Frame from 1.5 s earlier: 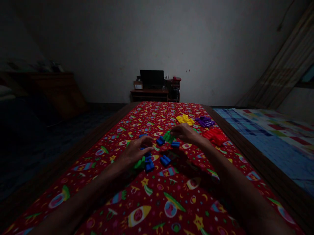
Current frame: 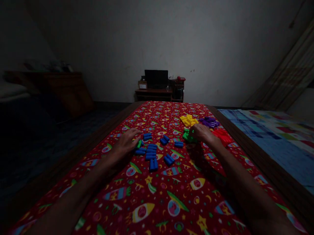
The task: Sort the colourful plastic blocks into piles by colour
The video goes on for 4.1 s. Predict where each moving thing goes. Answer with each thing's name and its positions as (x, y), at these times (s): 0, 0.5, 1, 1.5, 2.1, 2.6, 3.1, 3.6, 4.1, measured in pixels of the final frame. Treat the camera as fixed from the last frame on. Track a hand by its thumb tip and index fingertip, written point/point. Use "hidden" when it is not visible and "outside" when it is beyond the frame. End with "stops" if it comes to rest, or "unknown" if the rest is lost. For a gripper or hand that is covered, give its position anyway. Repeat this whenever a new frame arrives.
green plastic block: (139, 144) (139, 146) (163, 137) (190, 132) hidden hidden hidden hidden hidden
blue plastic block: (179, 144) (179, 144) (179, 144) (179, 144) (175, 144) (171, 144) (188, 148) (211, 153) hidden
blue plastic block: (154, 165) (154, 165) (154, 165) (154, 165) (154, 165) (155, 175) stops
blue plastic block: (164, 140) (164, 140) (164, 140) (164, 140) (163, 141) (168, 145) (171, 147) stops
blue plastic block: (147, 136) (147, 136) (147, 136) (147, 136) (150, 136) (161, 143) stops
blue plastic block: (152, 148) (152, 148) (152, 148) (152, 148) (152, 148) (161, 155) stops
blue plastic block: (151, 157) (151, 157) (151, 157) (151, 157) (151, 157) (156, 164) hidden hidden hidden
left hand: (141, 138)/(143, 135) (140, 143)/(137, 144) (153, 141)/(154, 142) (144, 137)/(146, 137) (149, 133)/(151, 128) (165, 148)/(168, 137) (167, 165)/(170, 158) (167, 162)/(170, 159) (160, 157)/(162, 154)
right hand: (192, 133)/(191, 132) (173, 137)/(175, 142) (165, 139)/(165, 140) (192, 126)/(194, 128) (161, 146)/(160, 136) (174, 143)/(171, 139) unknown

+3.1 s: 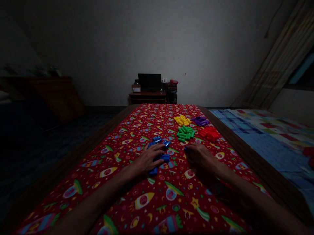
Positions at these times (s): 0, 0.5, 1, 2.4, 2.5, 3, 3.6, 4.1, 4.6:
blue plastic block: (181, 144) (200, 146) hidden hidden hidden hidden hidden hidden hidden
blue plastic block: (166, 144) (166, 144) (166, 144) (166, 144) (166, 144) (172, 143) (201, 143) hidden hidden
blue plastic block: (157, 140) (157, 140) (157, 140) (157, 140) (157, 140) (157, 140) (157, 140) (156, 141) (197, 137)
left hand: (163, 161)/(166, 155) (163, 157)/(165, 154) (157, 154)/(158, 151) (152, 149)/(156, 148) (152, 149)/(156, 148) (151, 149)/(156, 149) (151, 149)/(157, 149) (150, 148)/(155, 147) (150, 147)/(152, 141)

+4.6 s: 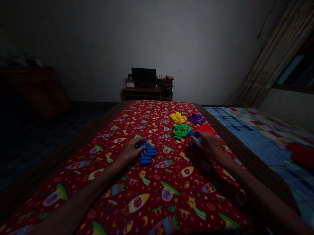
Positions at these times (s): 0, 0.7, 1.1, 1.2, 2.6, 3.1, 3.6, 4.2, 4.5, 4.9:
blue plastic block: (152, 151) (152, 151) (152, 151) (152, 151) (153, 158) (154, 153) (167, 151) (197, 143) hidden hidden
blue plastic block: (146, 161) (146, 161) (146, 161) (146, 161) (170, 156) (197, 151) (197, 153) (198, 155) stops
blue plastic block: (143, 145) (147, 141) (167, 148) (177, 150) hidden hidden hidden hidden hidden hidden
blue plastic block: (144, 153) (144, 153) (144, 153) (143, 150) hidden hidden hidden (152, 154) (169, 148) (194, 140)
left hand: (145, 146)/(146, 140) (146, 141)/(144, 135) (148, 147)/(148, 142) (146, 149)/(146, 146) (161, 158)/(162, 152) (155, 157)/(158, 149) (158, 162)/(162, 150) (156, 157)/(157, 147) (162, 158)/(161, 146) (157, 148)/(161, 151)
right hand: (191, 138)/(194, 137) (175, 143)/(173, 142) (168, 150)/(167, 149) (180, 153)/(177, 150) (176, 161)/(171, 158) (196, 142)/(196, 144) (172, 154)/(168, 151) (198, 138)/(198, 141) (165, 168)/(158, 155) (193, 137)/(193, 140)

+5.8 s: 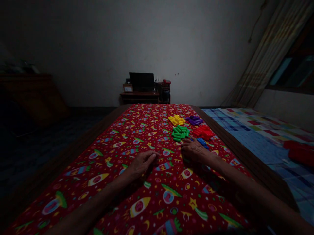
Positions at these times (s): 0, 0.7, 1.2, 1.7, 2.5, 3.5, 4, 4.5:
pile of red blocks: (203, 133) (203, 133) (203, 133) (203, 133) (203, 133) (203, 133) (198, 129) (166, 131)
pile of green blocks: (180, 133) (180, 133) (180, 133) (180, 133) (180, 133) (180, 133) (180, 133) (159, 139)
pile of blue blocks: (201, 143) (201, 143) (201, 143) (201, 143) (201, 143) (201, 143) (201, 143) (187, 141)
left hand: (157, 155)/(159, 158) (141, 140)/(142, 142) (117, 138)/(121, 140) (118, 137)/(120, 140) (115, 138)/(117, 138) (114, 139)/(117, 139) (117, 137)/(117, 139) (118, 137)/(118, 141)
right hand: (183, 151)/(183, 154) (231, 118)/(225, 121) (223, 130)/(220, 133) (223, 130)/(220, 133) (222, 130)/(219, 133) (220, 128)/(216, 132) (203, 121)/(198, 125) (174, 114)/(168, 118)

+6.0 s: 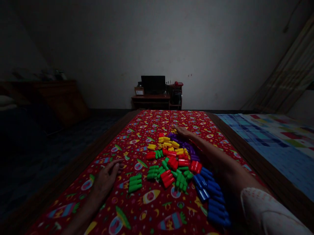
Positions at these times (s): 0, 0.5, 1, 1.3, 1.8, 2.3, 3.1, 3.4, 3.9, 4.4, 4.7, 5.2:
pile of green blocks: (161, 174) (161, 174) (143, 175) hidden hidden hidden hidden hidden hidden hidden hidden hidden
pile of blue blocks: hidden (217, 196) (189, 151) hidden hidden hidden hidden hidden hidden hidden hidden hidden
heap of mixed colour blocks: hidden hidden hidden (161, 153) (151, 162) (151, 152) (147, 158) (143, 160) (143, 156) (142, 157) (144, 157) (146, 162)
left hand: (120, 164)/(123, 161) outside/(219, 217) (185, 165)/(187, 161) (162, 153)/(163, 148) (146, 197)/(145, 165) (144, 157)/(144, 145) unknown

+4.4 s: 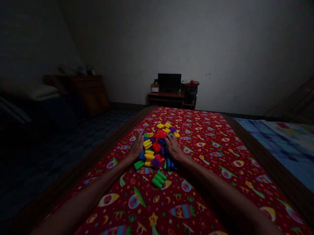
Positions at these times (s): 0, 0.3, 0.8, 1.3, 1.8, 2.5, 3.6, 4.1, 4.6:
heap of mixed colour blocks: (156, 150) (157, 151) (158, 155) (159, 154) (158, 152) (152, 153) (146, 151) (146, 150) hidden
left hand: (142, 137)/(144, 130) (144, 124)/(147, 123) (174, 130)/(173, 127) (164, 149)/(169, 144) (150, 173)/(157, 156) (140, 168)/(145, 154) (134, 138)/(140, 136) (140, 130)/(141, 128) unknown
right hand: (167, 140)/(166, 135) (189, 133)/(185, 137) (194, 136)/(194, 142) (182, 133)/(180, 137) (172, 142)/(167, 138) (167, 179)/(167, 155) (174, 141)/(172, 139) (221, 155)/(217, 152) (221, 156)/(217, 151)

